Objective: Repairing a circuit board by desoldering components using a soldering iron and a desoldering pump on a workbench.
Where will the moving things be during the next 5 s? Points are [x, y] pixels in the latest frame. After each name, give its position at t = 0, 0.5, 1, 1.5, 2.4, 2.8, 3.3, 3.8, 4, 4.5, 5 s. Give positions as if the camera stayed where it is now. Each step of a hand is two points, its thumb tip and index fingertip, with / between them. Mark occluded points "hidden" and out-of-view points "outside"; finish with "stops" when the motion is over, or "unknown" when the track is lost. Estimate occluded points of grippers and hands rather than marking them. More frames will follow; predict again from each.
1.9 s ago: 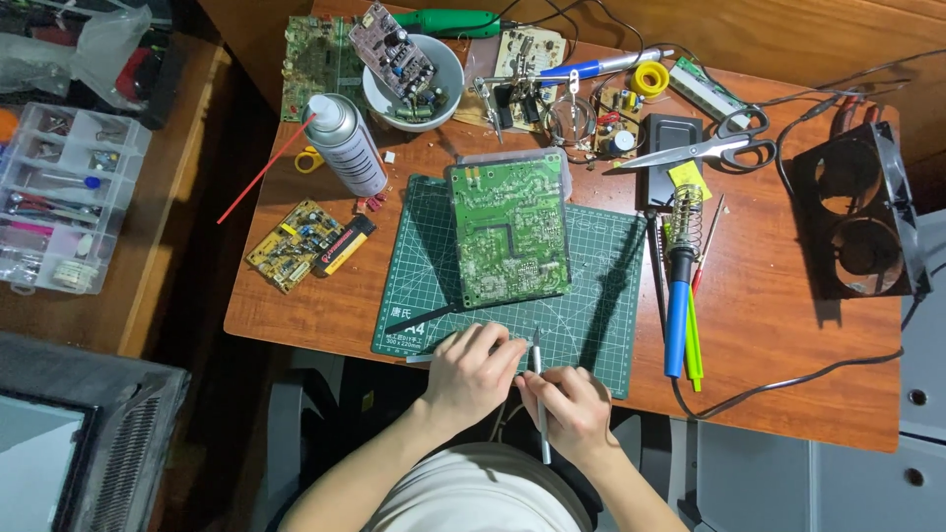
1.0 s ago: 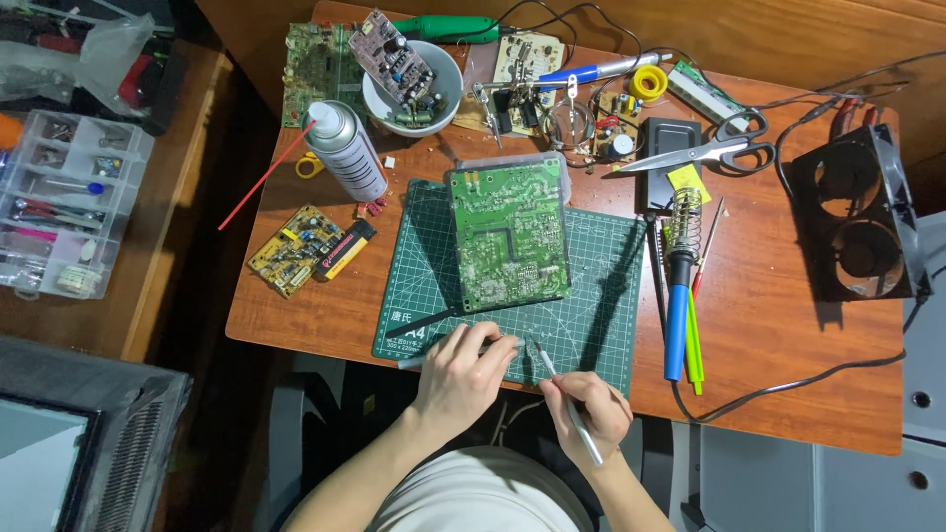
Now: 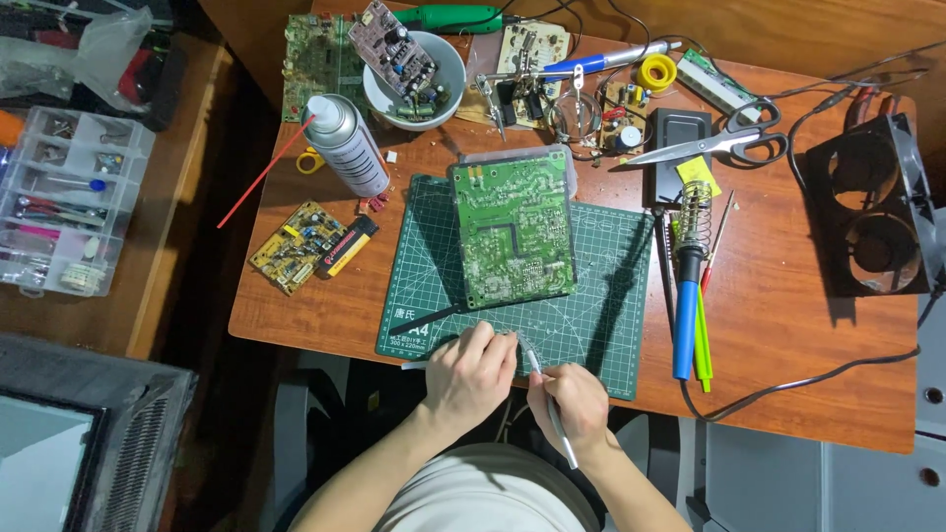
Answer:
silver craft knife: [550, 403] [544, 400] [538, 395] [536, 390] [545, 398] [545, 395] [543, 395] [568, 407] [565, 410] [560, 409] [556, 407]
right hand: [535, 375]/[547, 396] [533, 370]/[545, 395] [526, 360]/[542, 388] [523, 357]/[539, 384] [531, 367]/[541, 387] [530, 364]/[542, 385] [528, 369]/[540, 383] [551, 374]/[564, 393] [547, 374]/[560, 395] stops

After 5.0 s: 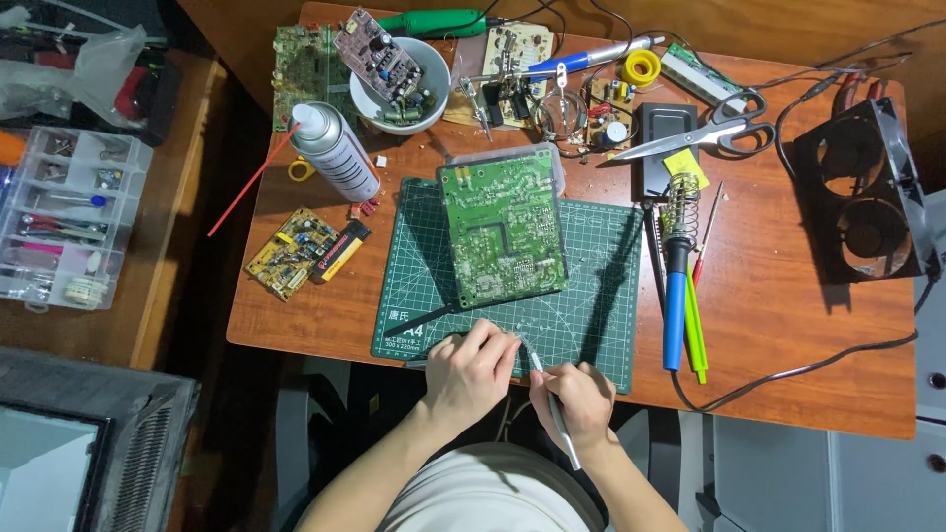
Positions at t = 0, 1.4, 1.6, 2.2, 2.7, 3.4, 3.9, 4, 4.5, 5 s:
thin translucent white stick: [418, 364] hidden hidden hidden [416, 357] [401, 362] [341, 307] [339, 313] [352, 317] [382, 310]
left hand: [519, 339]/[510, 346] [516, 345]/[513, 350] [516, 347]/[514, 348] [516, 344]/[511, 353] [512, 342]/[503, 357] [503, 345]/[492, 355] [433, 284]/[428, 276] [429, 287]/[430, 275] [447, 315]/[443, 308] [416, 317]/[413, 321]

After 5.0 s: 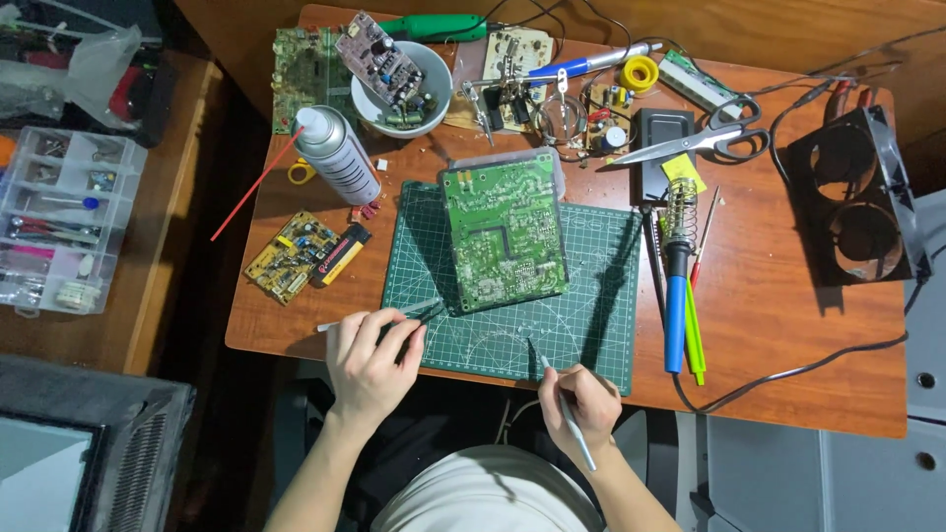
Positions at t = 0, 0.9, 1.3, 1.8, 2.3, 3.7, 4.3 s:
black tweezers: [423, 318] [477, 345] stops
left hand: [419, 320]/[416, 324] [512, 352]/[506, 341] [508, 342]/[506, 335] stops

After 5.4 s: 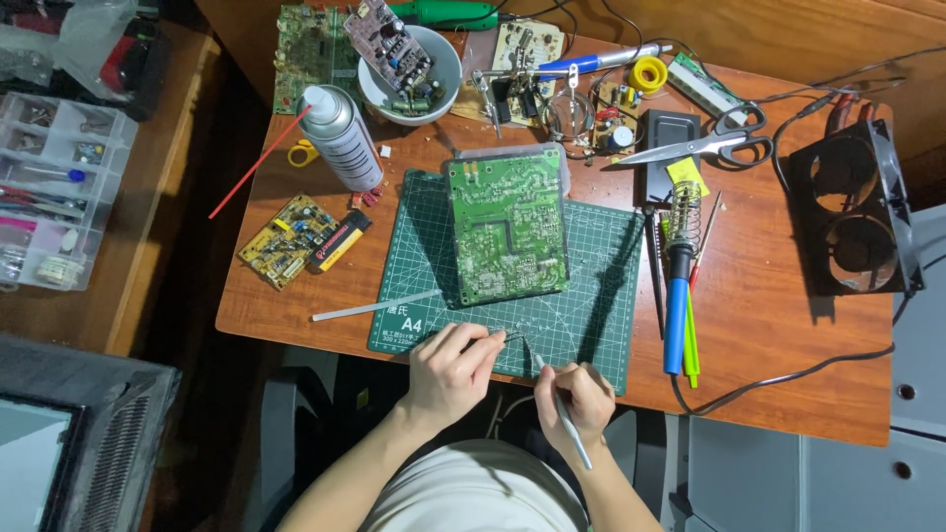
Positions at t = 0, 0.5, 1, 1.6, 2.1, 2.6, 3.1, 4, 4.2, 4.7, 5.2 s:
silver craft knife: [560, 408] [560, 402] [552, 397] [555, 395] [556, 393] [558, 391] [556, 391] [561, 393] [567, 380] [555, 388] [556, 386]
right hand: [549, 365]/[561, 400] [547, 362]/[556, 392] [535, 358]/[547, 386] [539, 356]/[547, 383] [540, 354]/[548, 381] [538, 353]/[551, 379] [537, 352]/[550, 382] [541, 353]/[551, 376] [543, 357]/[551, 361] [537, 356]/[551, 384] [535, 356]/[549, 380]

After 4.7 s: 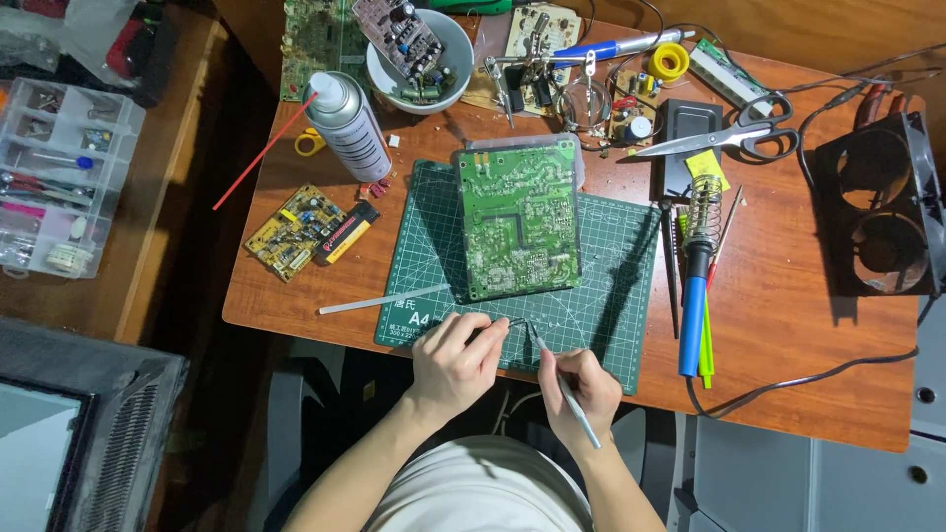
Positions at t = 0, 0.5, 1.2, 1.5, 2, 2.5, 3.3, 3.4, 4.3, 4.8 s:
silver craft knife: [565, 387] [566, 385] [563, 387] [566, 386] [560, 390] [566, 388] [566, 388] [568, 388] [588, 405] [591, 398]
right hand: [547, 353]/[560, 383] [545, 354]/[558, 379] [540, 354]/[563, 386] [543, 353]/[565, 383] [546, 355]/[558, 387] [546, 354]/[561, 382] [545, 353]/[568, 386] [548, 353]/[568, 390] [567, 361]/[582, 391] [575, 358]/[593, 390]

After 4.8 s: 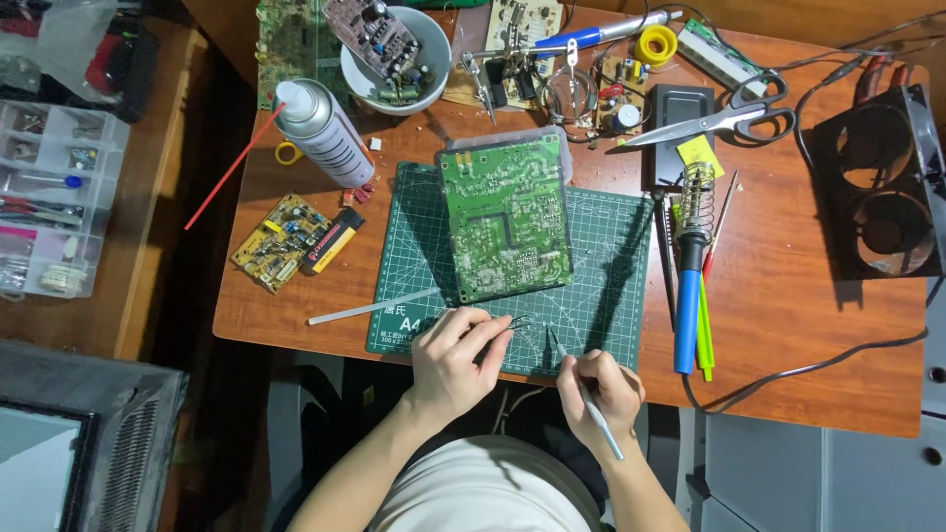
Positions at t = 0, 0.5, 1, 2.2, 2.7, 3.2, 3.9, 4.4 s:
silver craft knife: [587, 399] [583, 399] [581, 395] [588, 395] [593, 389] [590, 384] stops
black tweezers: [482, 328] [481, 328] [482, 327] [478, 325] [480, 323] [480, 325] [480, 320] [489, 310]
right hand: [569, 358]/[588, 391] [563, 359]/[582, 390] [562, 356]/[583, 390] [566, 356]/[583, 387] [563, 344]/[576, 370] [564, 346]/[584, 374] stops

